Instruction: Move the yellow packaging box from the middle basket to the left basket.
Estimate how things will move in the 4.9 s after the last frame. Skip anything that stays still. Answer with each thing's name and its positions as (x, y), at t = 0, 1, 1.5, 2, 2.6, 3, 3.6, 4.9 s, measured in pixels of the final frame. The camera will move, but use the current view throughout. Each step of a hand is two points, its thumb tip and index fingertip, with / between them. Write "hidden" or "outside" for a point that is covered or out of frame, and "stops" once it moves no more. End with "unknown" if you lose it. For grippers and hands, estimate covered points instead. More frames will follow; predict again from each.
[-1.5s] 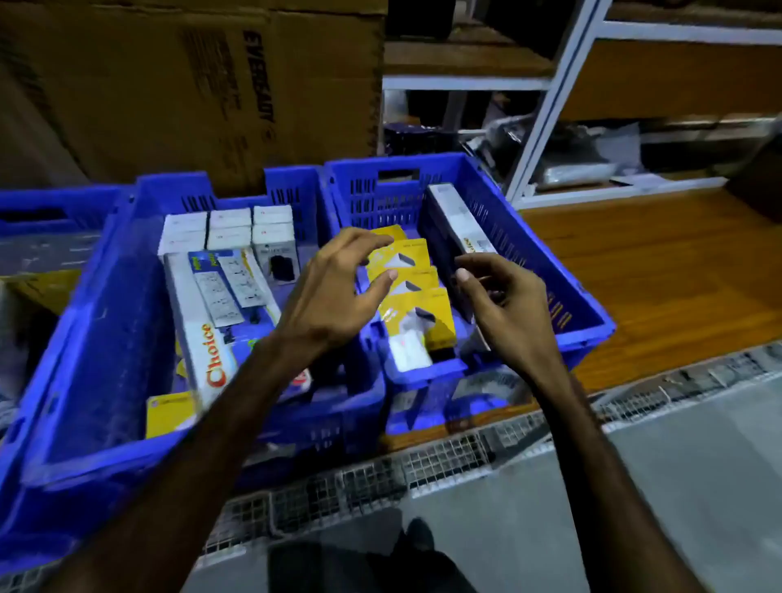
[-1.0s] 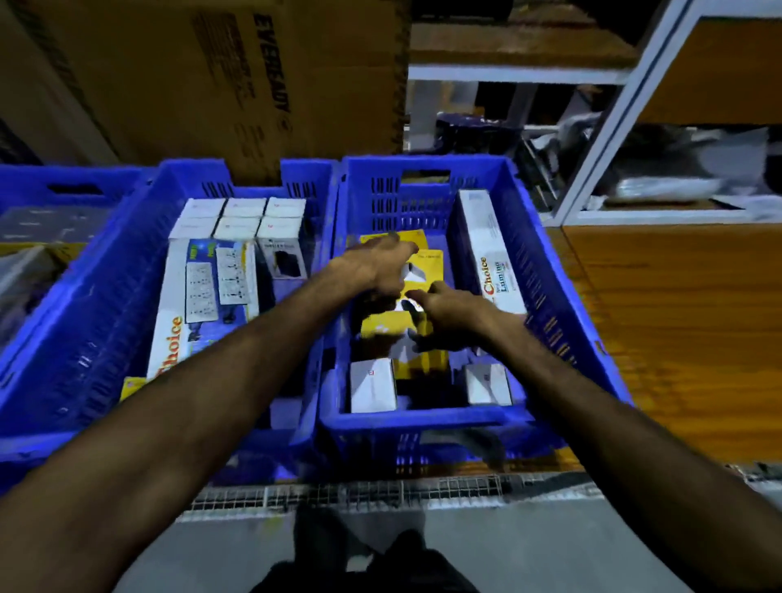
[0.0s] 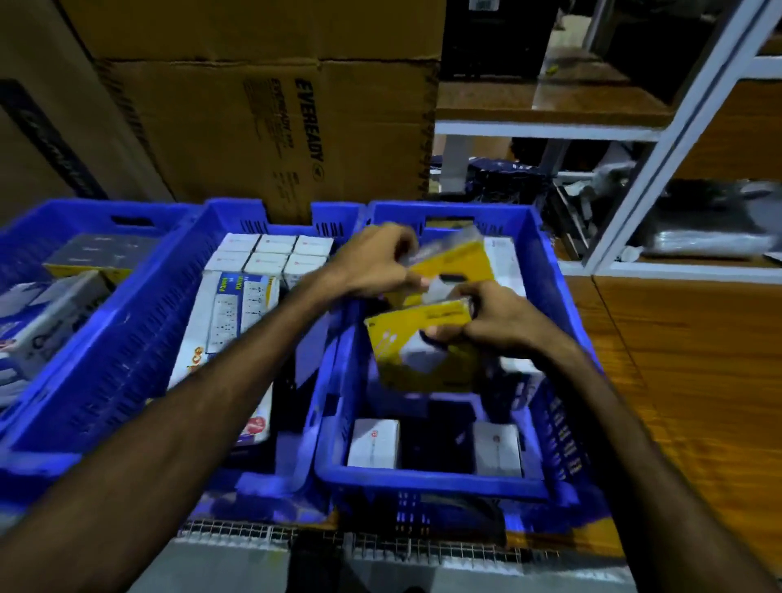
yellow charger box: (422, 348) (54, 271) (57, 299) (21, 329) (21, 329) (21, 329) (21, 329) hidden
yellow charger box: (446, 265) outside outside outside outside stops
long Choice extension socket box: (43, 328) (43, 328) (43, 328) (7, 338) (24, 312) (102, 260) (103, 248) (103, 248)
small white charger box: hidden hidden outside outside outside outside outside (291, 277)
small white charger box: hidden hidden hidden hidden outside outside outside (255, 366)
left hand: (429, 285)/(410, 261) outside outside outside outside outside outside (284, 288)/(304, 241)
right hand: (422, 333)/(445, 316) (56, 254)/(89, 238) (57, 285)/(65, 265) (17, 339)/(13, 335) outside (91, 269)/(119, 241) (5, 419)/(5, 363) (243, 347)/(280, 329)

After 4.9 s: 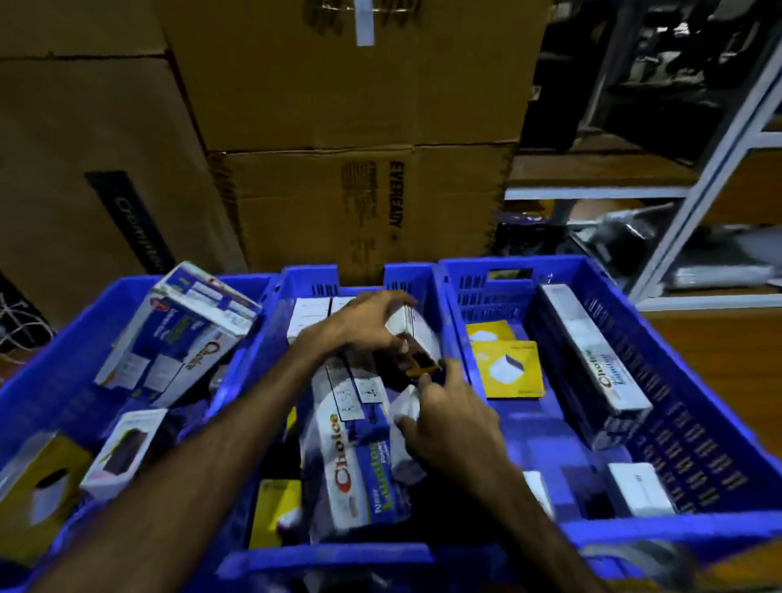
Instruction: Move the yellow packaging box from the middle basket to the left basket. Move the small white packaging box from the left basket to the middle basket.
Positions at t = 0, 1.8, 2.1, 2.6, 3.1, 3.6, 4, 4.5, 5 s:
yellow charger box: (507, 369) (520, 389) (528, 398) (570, 332) (359, 366) (59, 425) (83, 537) (69, 571) (69, 571)
yellow charger box: (490, 333) (483, 353) (497, 360) (509, 269) (260, 328) outside (32, 506) (59, 510) (59, 510)
small white charger box: (413, 339) hidden hidden (409, 381) stops
small white charger box: (407, 430) hidden hidden (429, 422) stops
small white charger box: (125, 452) (125, 452) (125, 452) (125, 452) (125, 452) (125, 452) (125, 452) (125, 452) (149, 425)
small white charger box: hidden hidden hidden hidden hidden (94, 531) (121, 507) (145, 486) (177, 496)
left hand: (404, 350)/(410, 303) (472, 354)/(472, 354) (502, 370)/(486, 339) (509, 283)/(482, 279) (261, 337)/(257, 336) outside (19, 505)/outside outside (161, 413)/(136, 399)
right hand: (397, 413)/(420, 391) (535, 388)/(530, 377) (545, 403)/(548, 381) (580, 333)/(611, 349) (387, 363)/(396, 374) (76, 405)/(134, 398) (79, 487)/(131, 443) (169, 445)/(151, 452) (170, 447)/(170, 428)

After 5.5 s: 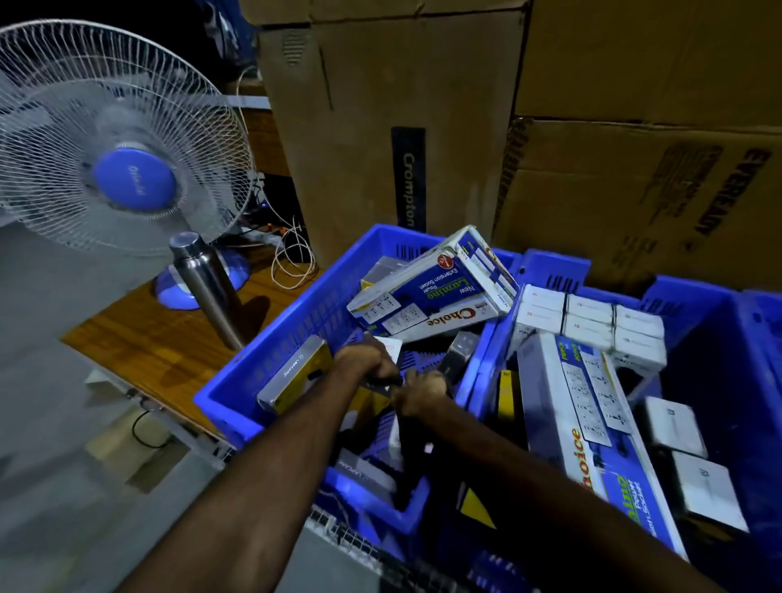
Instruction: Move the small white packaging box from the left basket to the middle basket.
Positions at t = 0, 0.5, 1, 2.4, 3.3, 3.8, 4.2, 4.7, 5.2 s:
yellow charger box: (477, 507) (477, 507) (477, 507) (494, 487) (520, 486) (535, 485) (541, 468) (544, 396) (382, 323)
long Choice extension socket box: (595, 440) (595, 440) (595, 440) (621, 465) (619, 450) (618, 443) (639, 443) (617, 447) (617, 447)
small white charger box: (384, 361) (355, 295) (513, 354) (703, 393) stops
small white charger box: (409, 438) (394, 348) (575, 486) (727, 485) stops
left hand: (403, 384)/(376, 365) (367, 298)/(345, 283) (522, 381)/(482, 301) (518, 448)/(528, 434) unknown
right hand: (402, 392)/(404, 381) (387, 386)/(404, 304) (560, 531)/(585, 419) (688, 535)/(642, 485) unknown

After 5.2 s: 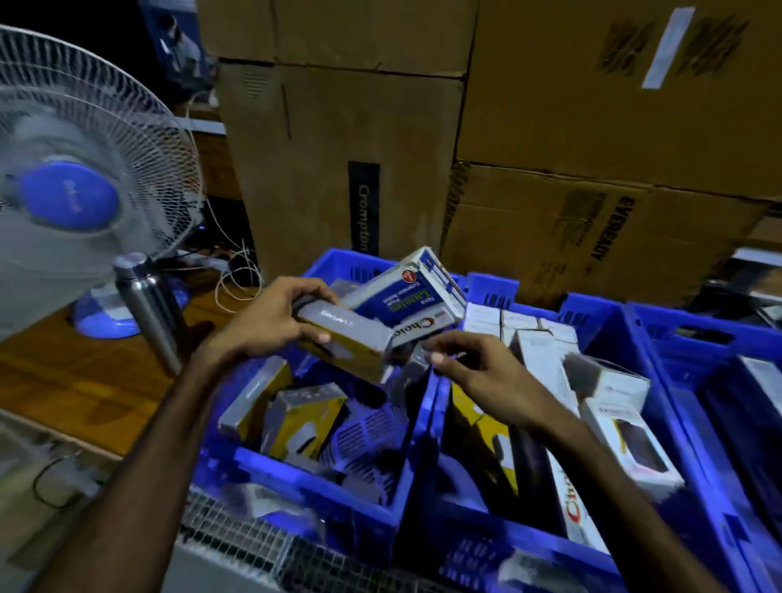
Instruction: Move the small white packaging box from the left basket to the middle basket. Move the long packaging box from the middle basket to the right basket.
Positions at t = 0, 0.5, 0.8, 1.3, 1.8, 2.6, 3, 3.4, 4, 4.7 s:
yellow charger box: (346, 339) (349, 364) (335, 361) stops
yellow charger box: (471, 398) (471, 398) (471, 398) (471, 398) (471, 398) (471, 398) (471, 398) (471, 398) (471, 398) (493, 401)
long Choice extension socket box: (403, 297) (403, 297) (403, 297) (403, 299) (446, 270) (737, 374) outside (730, 467) (727, 461) (727, 461)
left hand: (325, 345)/(333, 315) (347, 356)/(344, 334) (410, 372)/(409, 353) (396, 321)/(386, 257) (414, 301)/(401, 251) (598, 382)/(642, 325) (677, 407)/(706, 370) (579, 405)/(598, 380) (505, 386)/(517, 371) (486, 392)/(495, 374)
right hand: (432, 357)/(420, 349) (444, 389)/(437, 385) (447, 393)/(441, 391) (472, 400)/(465, 394) (485, 366)/(482, 347) outside/(739, 404) outside (748, 465)/(762, 491) (635, 379)/(619, 370) (485, 434)/(479, 420)

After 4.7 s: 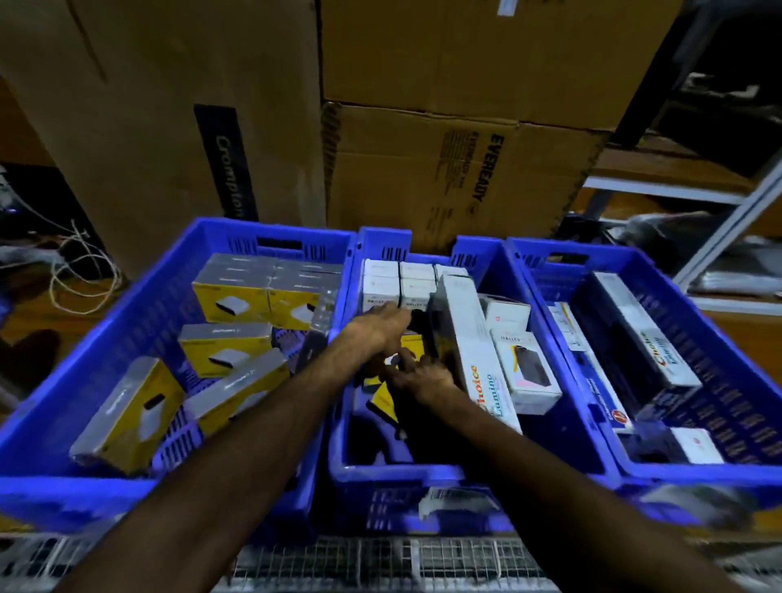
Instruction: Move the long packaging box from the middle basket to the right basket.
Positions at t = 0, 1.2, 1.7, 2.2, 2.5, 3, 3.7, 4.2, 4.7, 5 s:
yellow charger box: (401, 352) (404, 358) (398, 342) (355, 282) (229, 286) (166, 365) (170, 395) stops
yellow charger box: (391, 401) hidden (409, 390) (413, 344) (331, 331) (245, 417) stops
long Choice extension socket box: (474, 355) (474, 355) (474, 355) (474, 355) (474, 355) (474, 355) (474, 355) (460, 380) (411, 377) (383, 375)
small white charger box: (525, 370) (525, 370) (525, 370) (525, 370) (525, 370) (525, 370) (525, 370) (505, 371) stops
left hand: (392, 345)/(398, 327) (398, 358)/(400, 339) (404, 323)/(397, 308) (336, 286)/(330, 282) (191, 280)/(192, 272) (151, 334)/(138, 317) (307, 323)/(315, 310) (486, 377)/(447, 352) (441, 365)/(402, 315) (404, 369)/(384, 341)

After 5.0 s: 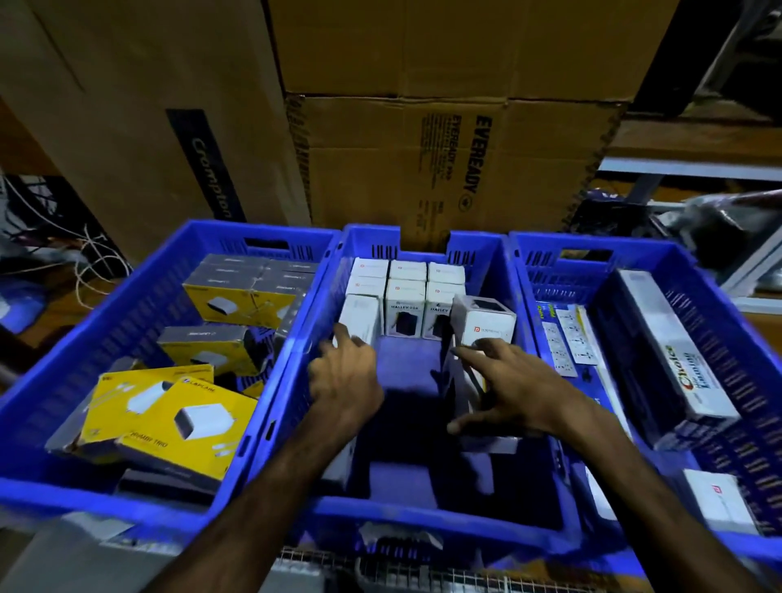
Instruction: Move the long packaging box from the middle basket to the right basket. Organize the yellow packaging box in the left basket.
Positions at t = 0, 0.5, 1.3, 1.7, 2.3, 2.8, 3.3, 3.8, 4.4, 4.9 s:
long Choice extension socket box: (348, 385) (337, 388) (336, 394) (338, 388) (366, 383) (494, 326) (643, 355) (614, 352) stops
small white charger box: (477, 394) (461, 388) (407, 411) (422, 409) stops
left hand: (368, 381)/(351, 350) (388, 349)/(383, 327) (381, 342)/(373, 314) (336, 354)/(341, 328) (333, 358)/(347, 357) (398, 357)/(409, 356) (598, 384)/(602, 382) (674, 482)/(660, 454) (605, 501)/(589, 500) (615, 506)/(585, 494)
right hand: (447, 432)/(453, 345) (450, 435)/(450, 328) (399, 415)/(390, 368) (353, 400)/(375, 361) (332, 374)/(371, 347) (506, 326)/(533, 295) (664, 331)/(654, 331) (692, 392)/(680, 388) (713, 522)/(656, 473) (698, 483)/(694, 461)

